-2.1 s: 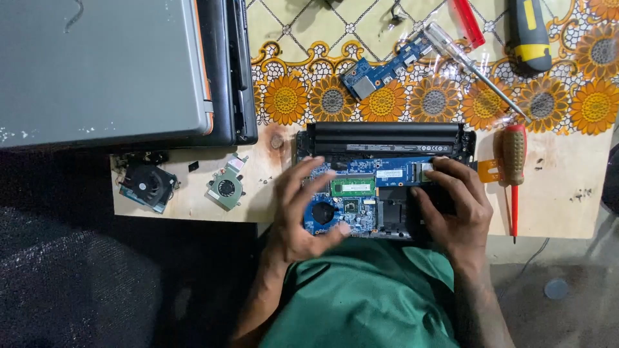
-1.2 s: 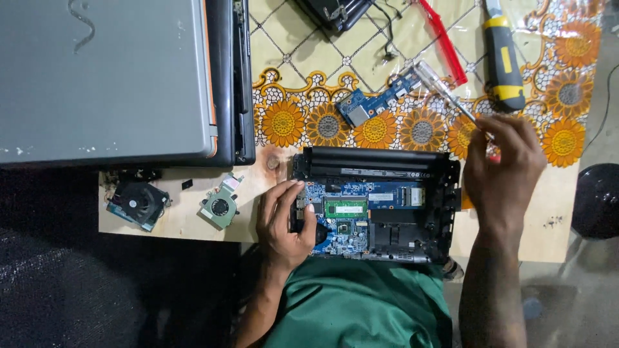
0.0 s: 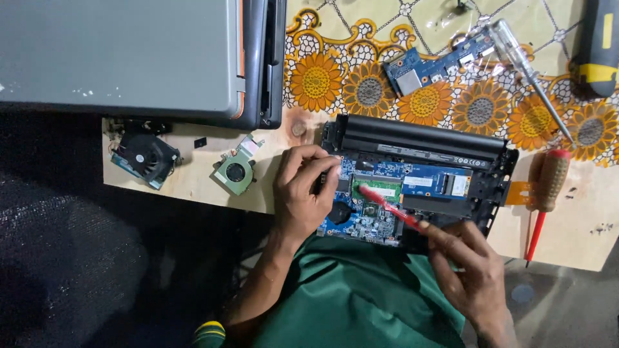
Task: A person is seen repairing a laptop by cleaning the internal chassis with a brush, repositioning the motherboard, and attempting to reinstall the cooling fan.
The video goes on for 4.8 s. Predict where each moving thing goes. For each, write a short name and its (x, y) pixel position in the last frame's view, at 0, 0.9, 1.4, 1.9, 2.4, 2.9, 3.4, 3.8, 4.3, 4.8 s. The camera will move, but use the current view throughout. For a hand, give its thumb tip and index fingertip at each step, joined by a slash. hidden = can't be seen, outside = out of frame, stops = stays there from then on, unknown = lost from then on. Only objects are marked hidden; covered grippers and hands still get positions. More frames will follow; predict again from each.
blue laptop motherboard with green RAM: (376, 196) (376, 196) (376, 196) (376, 196) (376, 196) (385, 204) (332, 172) (350, 159) (369, 160) (373, 155)
red toothbrush: (401, 215) (403, 248) (432, 255) (435, 236) (407, 196) (451, 213) (509, 234) (547, 215) (534, 232) (529, 236)
left hand: (335, 164)/(339, 157) (337, 162)/(339, 158) (338, 161)/(340, 157) (339, 162)/(341, 156) (335, 173)/(334, 159) (323, 201)/(317, 167) (294, 174)/(289, 167) (317, 172)/(289, 165) (344, 178)/(326, 152) (354, 179)/(335, 153)
right hand: (433, 249)/(426, 224) (428, 275)/(420, 268) (467, 290)/(456, 287) (417, 267)/(429, 243) (388, 234)/(395, 230) (415, 244)/(413, 234) (481, 252)/(481, 228) (513, 226)/(523, 205) (508, 257)/(514, 239) (500, 265)/(506, 243)

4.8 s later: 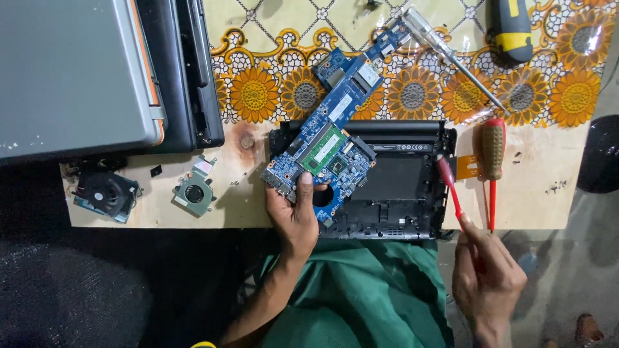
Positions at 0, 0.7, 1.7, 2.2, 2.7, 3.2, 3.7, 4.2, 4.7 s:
blue laptop motherboard with green RAM: (327, 155) (328, 153) (328, 152) (329, 152) (335, 151) (298, 142) (292, 132) stops
red toothbrush: (458, 208) (459, 211) (420, 272) (372, 263) (360, 263) (373, 247) (343, 258) (353, 249) (329, 261)
left hand: (306, 181)/(286, 159) (320, 180)/(293, 160) (320, 180)/(288, 159) (321, 181)/(289, 158) (324, 180)/(294, 159) (284, 177)/(259, 148) (278, 163)/(251, 131) stops
right hand: (462, 239)/(464, 218) (467, 241)/(467, 221) (432, 298)/(426, 282) (388, 287)/(381, 268) (374, 280)/(360, 260) (392, 275)/(384, 248) (359, 280)/(349, 261) (377, 276)/(365, 258) (351, 285)/(334, 260)

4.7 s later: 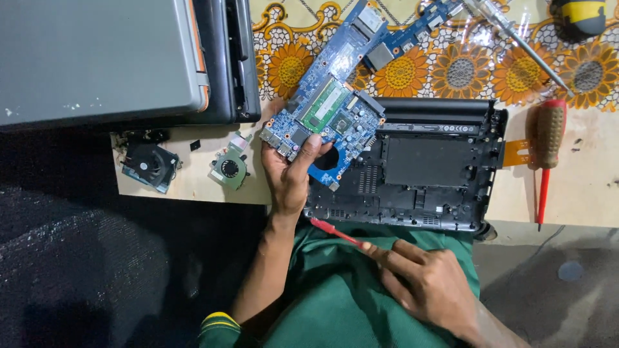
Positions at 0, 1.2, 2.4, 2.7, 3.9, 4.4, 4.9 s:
blue laptop motherboard with green RAM: (329, 109) (318, 106) (322, 105) (322, 107) (322, 106) (323, 108) (363, 170)
red toothbrush: (358, 243) (373, 199) (360, 222) (353, 247) outside outside outside
left hand: (316, 138)/(284, 104) (303, 137)/(281, 109) (305, 134)/(284, 106) (305, 134)/(282, 107) (308, 134)/(284, 105) (308, 137)/(285, 106) (332, 174)/(333, 158)
right hand: (380, 268)/(363, 241) (383, 223)/(380, 196) (381, 247)/(367, 224) (379, 266)/(359, 250) outside outside (451, 200)/(470, 175)

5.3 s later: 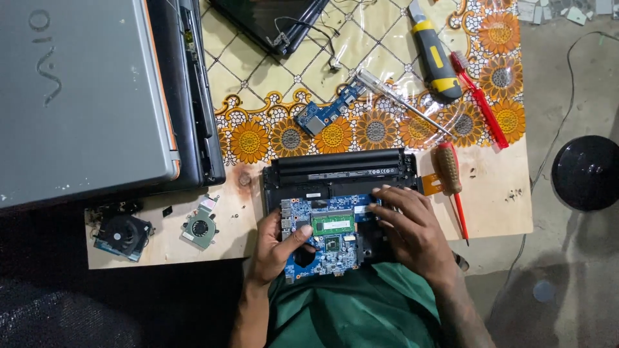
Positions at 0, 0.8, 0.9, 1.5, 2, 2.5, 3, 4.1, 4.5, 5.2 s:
blue laptop motherboard with green RAM: (334, 229) (330, 220) (326, 220) (322, 216) (318, 214) stops
left hand: (311, 228)/(307, 211) (309, 239)/(279, 207) (312, 244)/(282, 208) (323, 265)/(281, 215) (300, 261)/(254, 220) (283, 232)/(261, 213) (288, 232)/(263, 211) (270, 246)/(265, 224) (290, 258)/(262, 220) (283, 264)/(278, 236)
right hand: (384, 221)/(370, 205) (379, 221)/(371, 201) (376, 221)/(369, 200) (371, 215)/(363, 196) (369, 210)/(362, 194) (370, 208)/(361, 195) (366, 204)/(359, 197) (365, 207)/(358, 199) (363, 209)/(360, 200) (365, 213)/(360, 201)

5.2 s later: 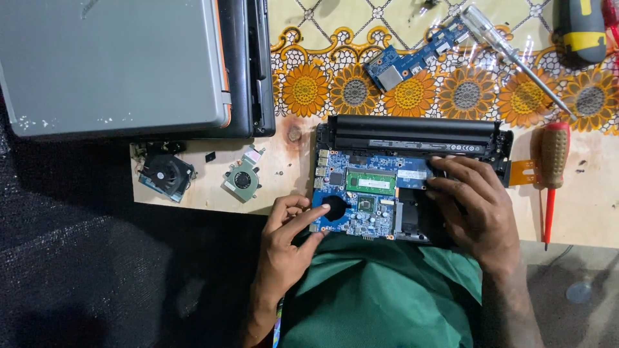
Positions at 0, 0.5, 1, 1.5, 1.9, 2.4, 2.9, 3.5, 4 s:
blue laptop motherboard with green RAM: (369, 188) (372, 196) (373, 199) (377, 197) (381, 196) (382, 197) (379, 199) (416, 205) (404, 207)
left hand: (326, 234)/(326, 206) (312, 200)/(311, 188) (309, 189)/(304, 167) (317, 191)/(313, 168) (327, 193)/(322, 167) (332, 204)/(326, 177) (334, 212)/(327, 186) (317, 211)/(321, 180) (337, 226)/(335, 201)
right hand: (432, 197)/(430, 182) (452, 208)/(446, 207) (443, 217)/(432, 214) (425, 250)/(430, 203) (427, 245)/(430, 207) (427, 244)/(430, 207) (426, 244)/(428, 211) (497, 238)/(465, 251) (459, 220)/(467, 195)

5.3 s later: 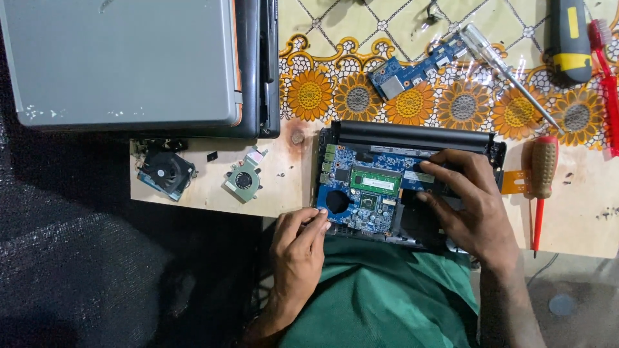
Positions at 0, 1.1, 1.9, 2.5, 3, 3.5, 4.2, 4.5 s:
blue laptop motherboard with green RAM: (374, 187) (371, 187) (371, 186) (387, 202) (381, 200) (379, 196) (388, 190) (389, 190)
left hand: (325, 222)/(327, 208) (324, 225)/(327, 210) (324, 223)/(324, 215) (335, 236)/(309, 204) (326, 234)/(310, 205) (326, 236)/(311, 206) (329, 230)/(322, 206) (332, 226)/(324, 200)
right hand: (421, 197)/(423, 163) (425, 195)/(417, 163) (419, 193)/(417, 163) (437, 214)/(437, 182) (428, 213)/(433, 182) (426, 208)/(430, 178) (436, 198)/(444, 169) (435, 204)/(448, 175)

